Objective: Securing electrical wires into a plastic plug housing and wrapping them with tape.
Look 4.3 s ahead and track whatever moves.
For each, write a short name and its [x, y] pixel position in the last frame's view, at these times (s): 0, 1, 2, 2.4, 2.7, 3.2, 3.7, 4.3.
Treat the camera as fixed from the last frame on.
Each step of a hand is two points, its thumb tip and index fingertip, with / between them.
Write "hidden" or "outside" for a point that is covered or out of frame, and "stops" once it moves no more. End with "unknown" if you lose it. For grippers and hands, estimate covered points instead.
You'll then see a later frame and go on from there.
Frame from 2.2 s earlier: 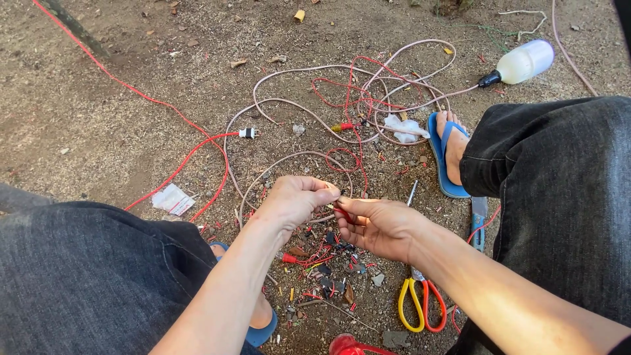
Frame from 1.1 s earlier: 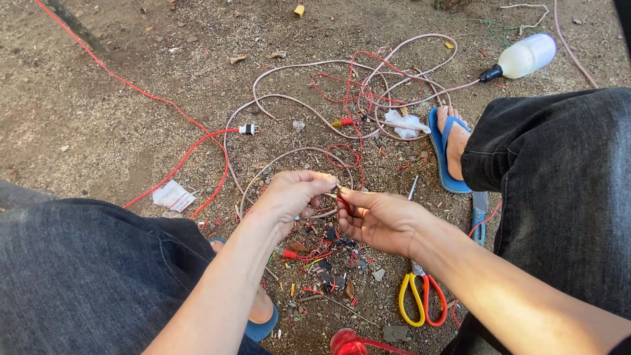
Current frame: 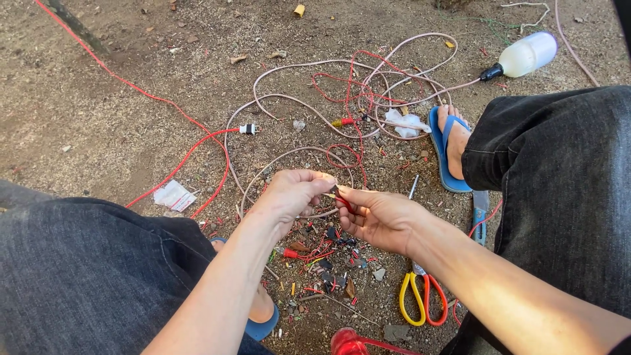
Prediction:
white plastic plug housing: hidden [303, 201] [334, 156] [356, 160] [360, 161] [363, 156] [359, 154] [355, 154]
red wire with brass plug prongs: [342, 199] [354, 197] [364, 167] [375, 172] [375, 168] [370, 166] [369, 175] [366, 174]
left hand: [327, 184]/[328, 184] [294, 201]/[296, 185] [327, 159]/[321, 146] [354, 164]/[346, 152] [360, 161]/[350, 151] [366, 159]/[355, 151] [361, 158]/[352, 153] [356, 158]/[355, 143]
right hand: [344, 189]/[341, 195] [355, 186]/[354, 190] [362, 151]/[361, 155] [372, 149]/[371, 152] [377, 150]/[375, 152] [371, 152]/[368, 154] [370, 154]/[368, 158] [365, 153]/[366, 159]

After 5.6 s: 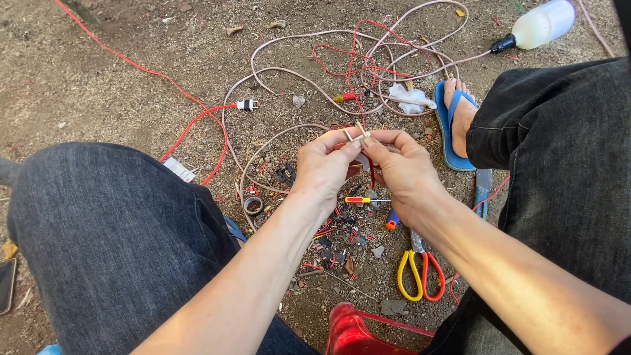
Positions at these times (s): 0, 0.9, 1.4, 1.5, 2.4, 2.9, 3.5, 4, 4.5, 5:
white plastic plug housing: [362, 153] [365, 153] [364, 156] [362, 158] [356, 164] [355, 165] [356, 172] [358, 175] [368, 174] [358, 180]
red wire with brass plug prongs: [369, 160] [372, 159] [373, 161] [371, 162] [367, 170] [366, 170] [365, 176] [364, 179] [375, 178] [366, 185]
left hand: [357, 142]/[357, 131] [360, 141]/[359, 132] [362, 144]/[359, 137] [359, 140]/[355, 135] [355, 137]/[349, 142] [353, 138]/[348, 142] [353, 144]/[346, 149] [354, 148]/[347, 150] [368, 145]/[357, 149] [360, 151]/[353, 154]
right hand: [363, 139]/[365, 136] [369, 135]/[369, 137] [367, 137]/[367, 142] [366, 139]/[366, 142] [360, 149]/[361, 146] [362, 150]/[362, 147] [357, 154]/[360, 153] [358, 155]/[358, 151] [368, 158]/[368, 151] [363, 163]/[363, 158]

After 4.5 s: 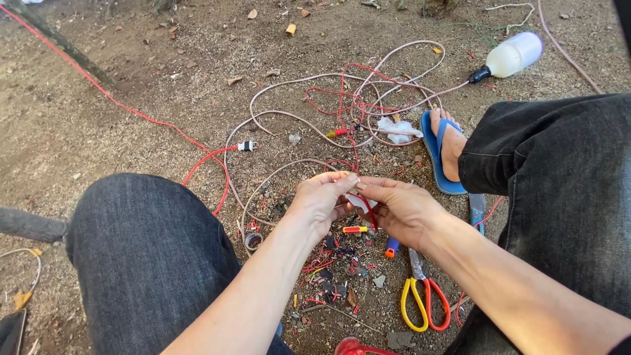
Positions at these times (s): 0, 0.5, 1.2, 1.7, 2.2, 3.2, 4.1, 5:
white plastic plug housing: [360, 200] [351, 206] [338, 215] [340, 208] [343, 183] [334, 195] [345, 196] [347, 194]
red wire with brass plug prongs: [367, 203] [359, 210] [344, 218] [347, 211] [349, 185] [341, 197] [350, 200] [351, 196]
left hand: [357, 173]/[349, 176] [351, 179]/[345, 182] [332, 187]/[325, 189] [335, 179]/[327, 181] [341, 152]/[330, 152] [341, 164]/[331, 169] [342, 180]/[337, 176] [342, 174]/[337, 174]
right hand: [357, 185]/[358, 178] [354, 191]/[355, 185] [339, 198]/[336, 196] [339, 191]/[337, 189] [346, 164]/[339, 164] [340, 176]/[337, 179] [348, 177]/[350, 181] [352, 173]/[352, 174]

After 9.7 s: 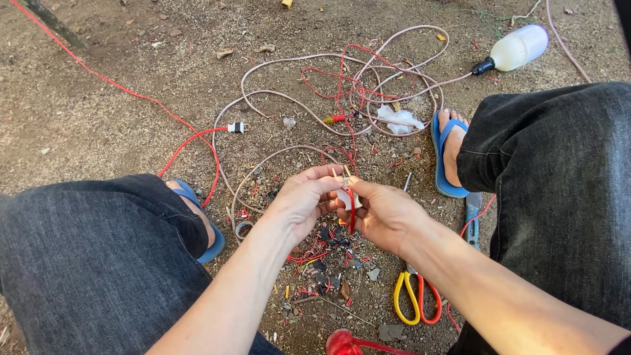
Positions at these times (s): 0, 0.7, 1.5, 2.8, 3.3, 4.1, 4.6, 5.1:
white plastic plug housing: [348, 196] [349, 194] [348, 196] [349, 185] [349, 185] [344, 185] stops
red wire with brass plug prongs: [352, 200] [353, 197] [352, 200] [353, 189] [353, 191] [347, 192] stops
left hand: [345, 180]/[341, 168] [345, 179]/[340, 165] [345, 181]/[340, 169] [345, 174]/[337, 156] [348, 170]/[341, 159] stops
right hand: [351, 178]/[350, 183] [352, 174]/[349, 178] [352, 178]/[350, 182] [356, 167]/[350, 172] [352, 163]/[352, 166] [348, 168]/[347, 155] [349, 168]/[350, 163] [349, 167]/[353, 161]

